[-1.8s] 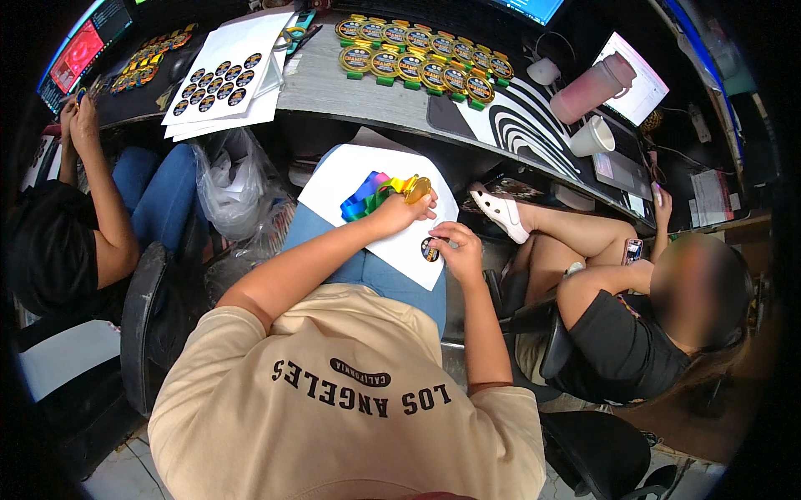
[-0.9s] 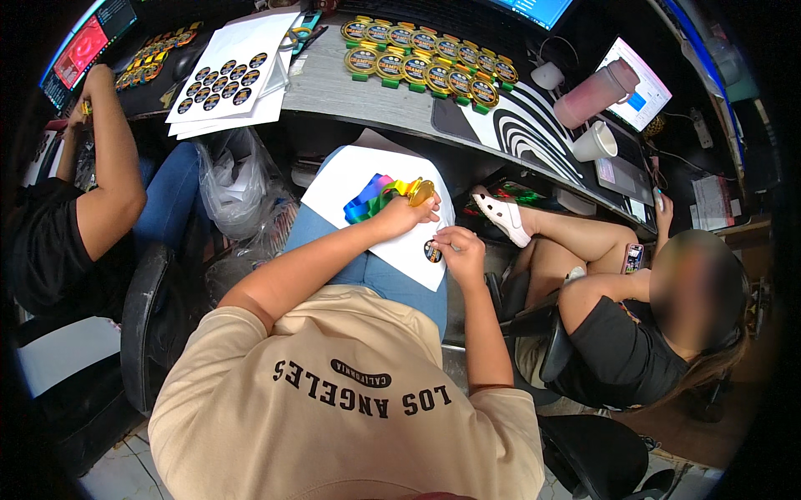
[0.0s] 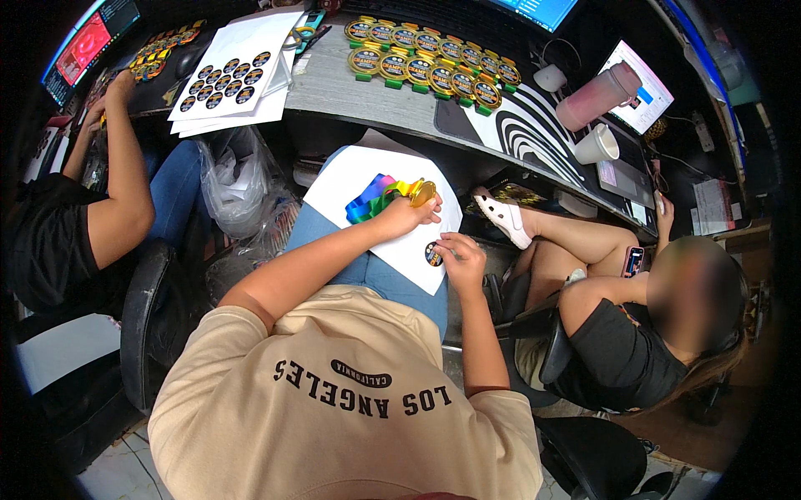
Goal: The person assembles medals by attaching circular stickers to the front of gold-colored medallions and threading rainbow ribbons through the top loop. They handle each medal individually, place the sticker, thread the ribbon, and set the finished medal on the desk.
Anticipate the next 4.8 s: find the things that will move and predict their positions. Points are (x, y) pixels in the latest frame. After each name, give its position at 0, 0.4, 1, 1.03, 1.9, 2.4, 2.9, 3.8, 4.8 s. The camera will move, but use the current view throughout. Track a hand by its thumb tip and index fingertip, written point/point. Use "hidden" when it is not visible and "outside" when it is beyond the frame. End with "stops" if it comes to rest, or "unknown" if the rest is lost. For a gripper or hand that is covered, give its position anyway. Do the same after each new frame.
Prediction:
gold medal with rainbow ribbon: (423, 194) (423, 194) (426, 197) (427, 196) (375, 248) (370, 250) (370, 248) (374, 249) (356, 237)
round black champion sticker: (433, 254) (434, 254) (492, 256) (498, 256) (388, 253) (370, 250) (370, 249) (374, 251) (354, 238)
left hand: (434, 201)/(440, 204) (435, 201)/(440, 204) (435, 208)/(441, 197) (434, 208)/(441, 195) (364, 189)/(412, 232) (347, 185)/(410, 220) (343, 184)/(412, 217) (350, 209)/(413, 219) (326, 176)/(389, 210)
right hand: (438, 248)/(440, 243) (439, 249)/(441, 244) (498, 251)/(498, 249) (506, 251)/(506, 249) (412, 249)/(435, 209) (399, 248)/(425, 229) (397, 248)/(422, 231) (393, 247)/(415, 236) (362, 263)/(367, 221)

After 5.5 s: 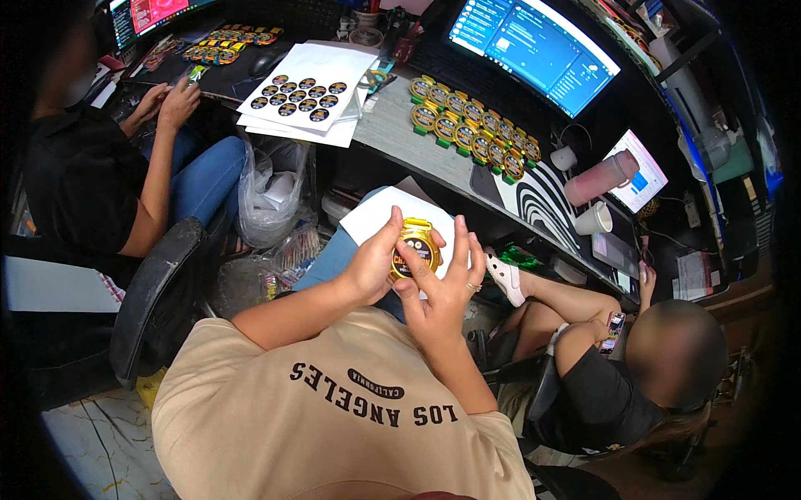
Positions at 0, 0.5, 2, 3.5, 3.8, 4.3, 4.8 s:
gold medal with rainbow ribbon: (414, 255) (410, 254) (407, 290) (389, 313) (367, 289) (447, 258) (413, 266)
round black champion sticker: (414, 255) (410, 254) (405, 293) hidden hidden hidden (413, 267)
left hand: (392, 205)/(436, 231) (383, 202)/(433, 231) (429, 261)/(425, 285) (551, 168)/(549, 206) (559, 166)/(557, 205) (554, 182)/(562, 163) (539, 198)/(552, 161)
right hand: (397, 278)/(402, 250) (417, 275)/(428, 248) (457, 251)/(395, 244) (567, 195)/(605, 161) (549, 198)/(560, 190) (462, 234)/(465, 224) (431, 253)/(431, 240)

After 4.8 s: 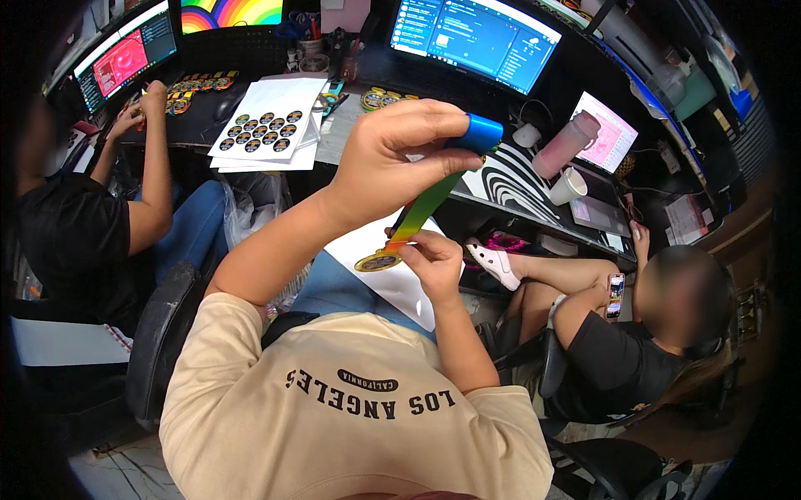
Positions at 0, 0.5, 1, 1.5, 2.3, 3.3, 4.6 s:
gold medal with rainbow ribbon: (378, 261) (413, 249) (407, 270) (470, 240) (317, 341) (356, 299) (359, 286)
left hand: (471, 169)/(473, 132) (436, 143)/(446, 104) (430, 248)/(456, 223) (416, 246)/(432, 245) (429, 240)/(447, 190) (440, 234)/(441, 238) (453, 167)/(475, 182)
right hand: (401, 249)/(398, 237) (424, 242)/(436, 228) (424, 258)/(405, 262) (462, 253)/(464, 251) (445, 230)/(442, 223) (453, 190)/(445, 156) (522, 174)/(528, 164)

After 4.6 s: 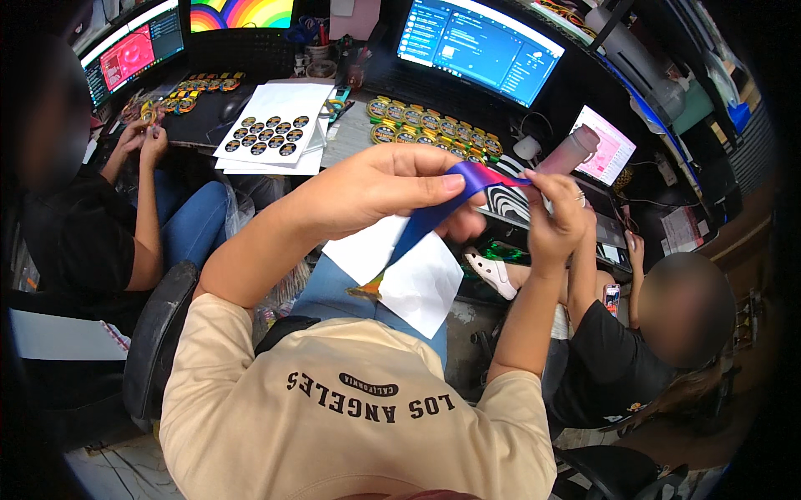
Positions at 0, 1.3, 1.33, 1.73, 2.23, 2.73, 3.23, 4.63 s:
gold medal with rainbow ribbon: (367, 291) (388, 270) (390, 269) (407, 261) (407, 263) (446, 293) (445, 256) (440, 218)
left hand: (466, 179)/(483, 193) (448, 177)/(460, 146) (448, 174)/(458, 145) (437, 154)/(448, 131) (436, 217)/(464, 212) (425, 240)/(446, 252) (438, 237)/(461, 213) (426, 206)/(445, 198)
right hand: (524, 187)/(531, 177) (400, 258)/(402, 245) (400, 256)/(403, 245) (421, 247)/(430, 237) (423, 252)/(413, 251) (483, 236)/(480, 238) (483, 228)/(482, 206) (463, 214)/(469, 214)

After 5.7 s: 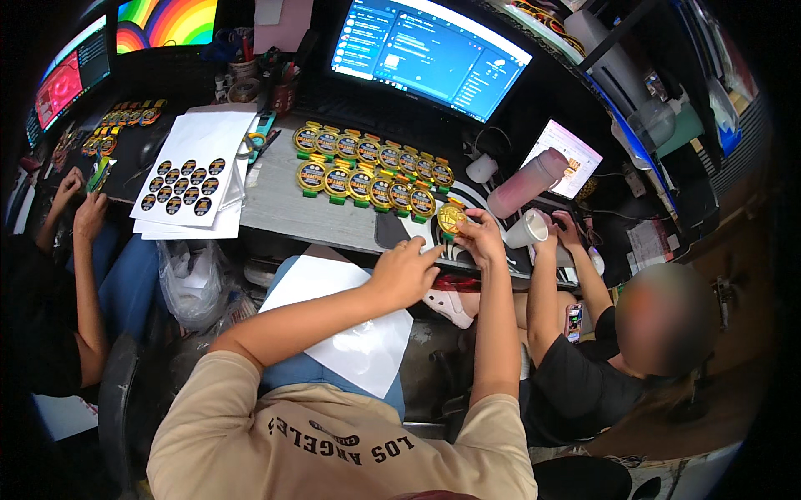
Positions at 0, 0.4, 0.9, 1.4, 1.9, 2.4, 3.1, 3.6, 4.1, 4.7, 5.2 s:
gold medal with rainbow ribbon: (452, 219) (441, 212) (436, 207) stops
white sticker backing sheet: (340, 322) (340, 322) (340, 322) (340, 322) (340, 322) (340, 322) (340, 322) (340, 317) (289, 316) (162, 298) hidden
left hand: (434, 272)/(440, 249) (448, 261)/(447, 234) (448, 253)/(445, 226) (432, 252)/(433, 227) (431, 252)/(426, 221) (438, 261)/(438, 232) outside/(516, 499) outside (286, 351)/(204, 288) (186, 303)/(172, 294) (207, 276)/(205, 266)
right hand: (458, 222)/(467, 212) (449, 214)/(451, 203) (444, 210)/(446, 199) (444, 209)/(446, 201) (444, 208)/(445, 200) (445, 206)/(446, 199) (380, 299)/(381, 286) (377, 287)/(381, 272) (335, 312)/(329, 299) (217, 318)/(211, 304) (293, 325)/(289, 321)

